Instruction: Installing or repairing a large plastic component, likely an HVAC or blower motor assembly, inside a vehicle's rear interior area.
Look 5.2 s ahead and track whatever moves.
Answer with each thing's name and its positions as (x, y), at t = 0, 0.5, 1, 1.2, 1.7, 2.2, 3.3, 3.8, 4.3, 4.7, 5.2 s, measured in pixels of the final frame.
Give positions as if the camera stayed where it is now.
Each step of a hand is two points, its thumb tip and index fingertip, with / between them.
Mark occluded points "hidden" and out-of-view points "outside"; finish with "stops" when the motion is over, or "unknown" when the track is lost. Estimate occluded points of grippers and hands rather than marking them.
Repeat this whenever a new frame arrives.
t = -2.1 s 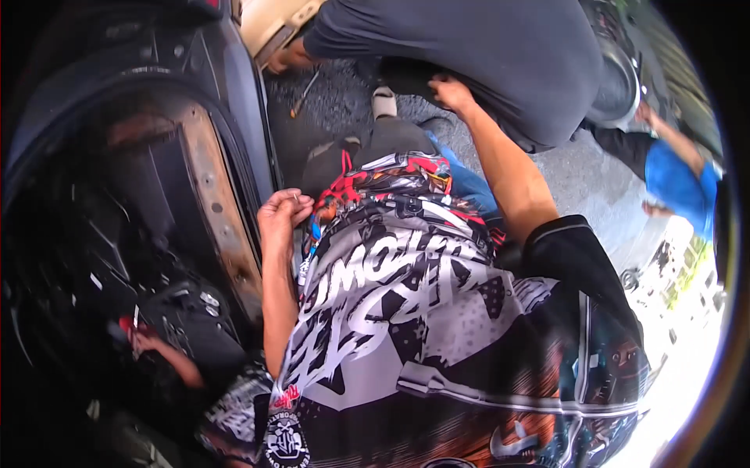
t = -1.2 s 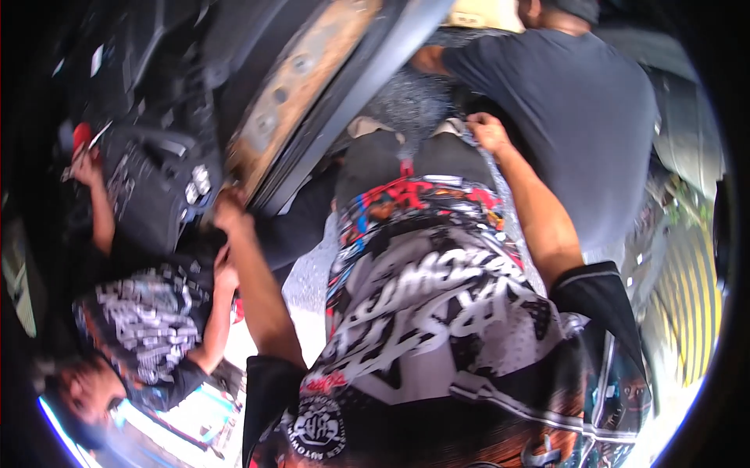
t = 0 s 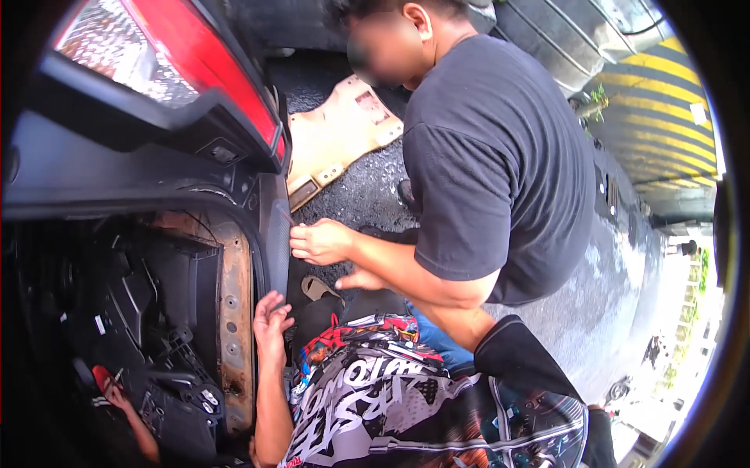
yellow and black handled screwdriver: hidden (315, 265) (197, 331) (190, 308) (201, 269) (174, 294) (168, 299) stops
left hand: (282, 309)/(275, 292) (320, 252)/(291, 235) (182, 331)/(182, 320) (180, 329)/(172, 310) (208, 422)/(200, 419) (203, 388)/(209, 397) (209, 395)/(216, 393) (205, 383)/(213, 390) (215, 404)/(220, 407) (212, 404)/(212, 406) (229, 409)/(230, 405)
right hand: (308, 256)/(305, 251) (317, 286)/(307, 266) (232, 355)/(217, 331) (227, 324)/(219, 317) (190, 276)/(203, 275) (181, 300)/(200, 282) (203, 375)/(197, 378) (198, 372)/(194, 378) (198, 377)/(189, 380) (195, 398)/(199, 397) (198, 378)/(193, 383)

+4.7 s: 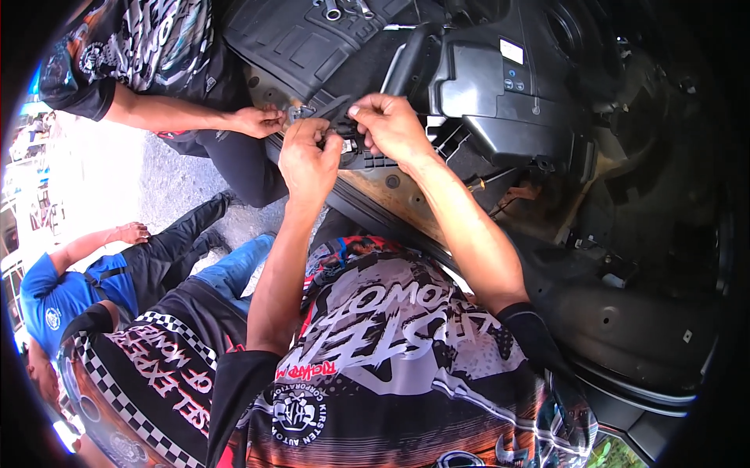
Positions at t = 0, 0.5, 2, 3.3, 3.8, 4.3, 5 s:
black plastic pipe bracket with rubber seal: (339, 125) (342, 132) (379, 150) (279, 190) (278, 63) outside (281, 1)
left hand: (331, 134)/(326, 128) (308, 132)/(309, 131) (358, 144)/(361, 135) (261, 197)/(254, 185) (240, 70)/(234, 66) outside outside
right hand: (349, 113)/(346, 116) (374, 140)/(368, 120) (399, 122)/(390, 107) (384, 123)/(377, 118) (408, 147)/(402, 102) (502, 172)/(511, 147) (404, 65)/(404, 36)

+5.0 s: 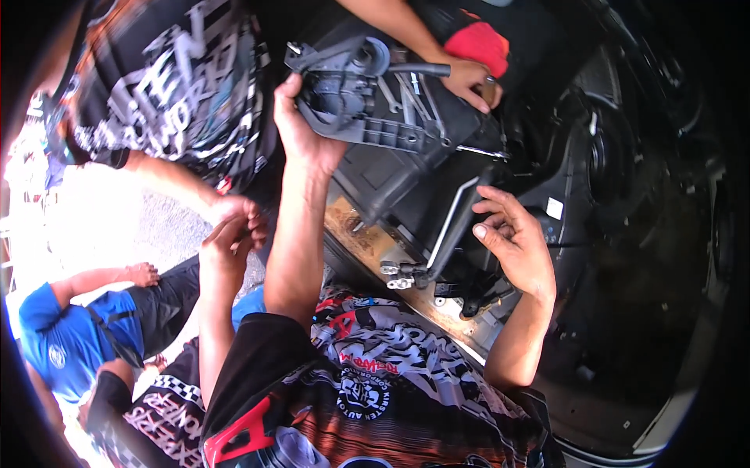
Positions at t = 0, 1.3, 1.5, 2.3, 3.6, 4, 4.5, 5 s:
yellow and black handled screwdriver: (460, 308) (460, 308) (460, 308) hidden hidden hidden (493, 328) (446, 325)
black plastic pipe bracket with rubber seal: (348, 91) (443, 368) (436, 363) (409, 118) (425, 93) stops
large black plastic HVAC blower housing: (557, 222) (557, 222) (557, 222) (557, 222) (544, 250) (541, 249) (537, 230) (532, 216)
left hand: (291, 75)/(330, 57) (466, 311)/(486, 299) (440, 276)/(466, 267) (331, 258)/(342, 230) (461, 273)/(458, 252) (453, 271)/(458, 245) (432, 233)/(441, 211) (394, 254)/(396, 215)
right hand: (476, 233)/(481, 191) (410, 365)/(410, 353) (406, 354)/(404, 347) (373, 142)/(370, 148) (594, 155)/(610, 176) (610, 150)/(614, 165) (503, 329)/(509, 341) (443, 359)/(450, 344)

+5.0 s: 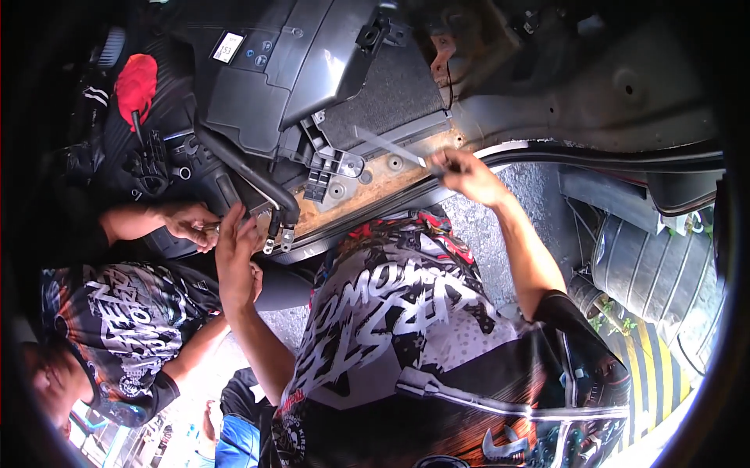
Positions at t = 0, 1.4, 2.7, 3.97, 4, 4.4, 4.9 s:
large black plastic HVAC blower housing: (272, 56) (250, 57) (293, 72) (317, 78) (315, 77) stops
left hand: (248, 229)/(237, 206) (204, 72)/(198, 65) (256, 208)/(247, 185) outside outside outside outside
right hand: (445, 185)/(434, 168) (193, 23)/outside (184, 21)/(244, 14) (199, 57)/(197, 53) (202, 55)/(200, 52) (198, 45)/(202, 39) (184, 24)/(187, 30)

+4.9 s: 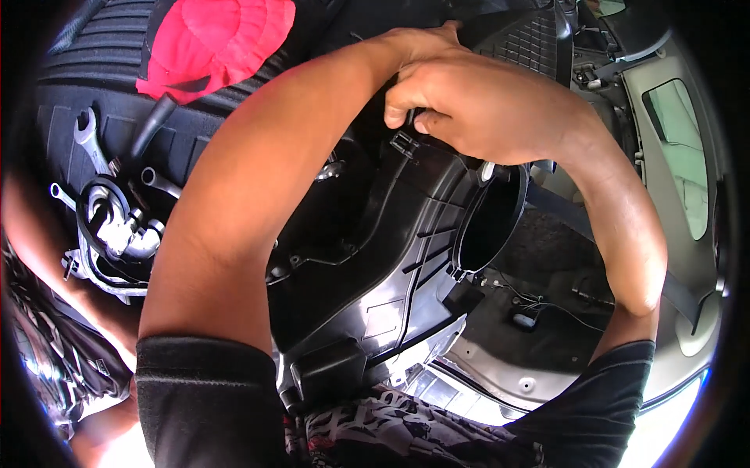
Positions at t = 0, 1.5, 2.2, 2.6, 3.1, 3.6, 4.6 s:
large black plastic HVAC blower housing: (393, 275) (405, 254) (375, 269) (394, 293) (379, 282) (346, 252) (345, 268)
left hand: (494, 80)/(451, 30) (495, 62)/(461, 29) (541, 175)/(555, 157) (447, 265)/(448, 231) (455, 229)/(441, 214) (435, 216)/(432, 147) (410, 233)/(396, 207)
right hand: (429, 124)/(409, 118) (441, 63)/(437, 98) (487, 246)/(465, 242) (446, 301)/(428, 289) (460, 256)/(443, 245) (450, 210)/(441, 214) (412, 245)/(400, 242)

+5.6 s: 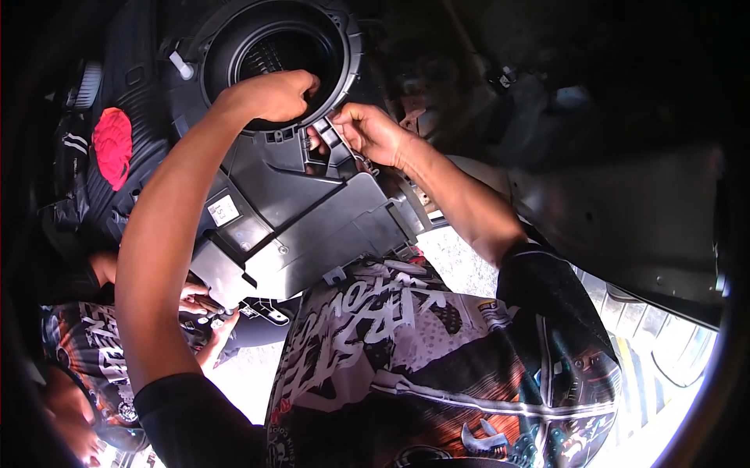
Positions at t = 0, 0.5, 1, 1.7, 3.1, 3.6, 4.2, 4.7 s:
large black plastic HVAC blower housing: (287, 187) (285, 179) (294, 184) (295, 192) (286, 200) (282, 205) (279, 202) (274, 206)
left hand: (297, 102)/(313, 96) (298, 108)/(306, 99) (304, 110)/(314, 98) (307, 116)/(313, 103) (290, 126)/(302, 109) (289, 127)/(302, 102) (290, 101)/(285, 71) (282, 91)/(294, 85)
right hand: (334, 114)/(315, 129) (346, 146)/(346, 148) (360, 152)/(366, 152) (367, 153)/(364, 163) (324, 161)/(306, 146) (323, 166)/(303, 154) (321, 149)/(319, 147) (311, 159)/(310, 154)

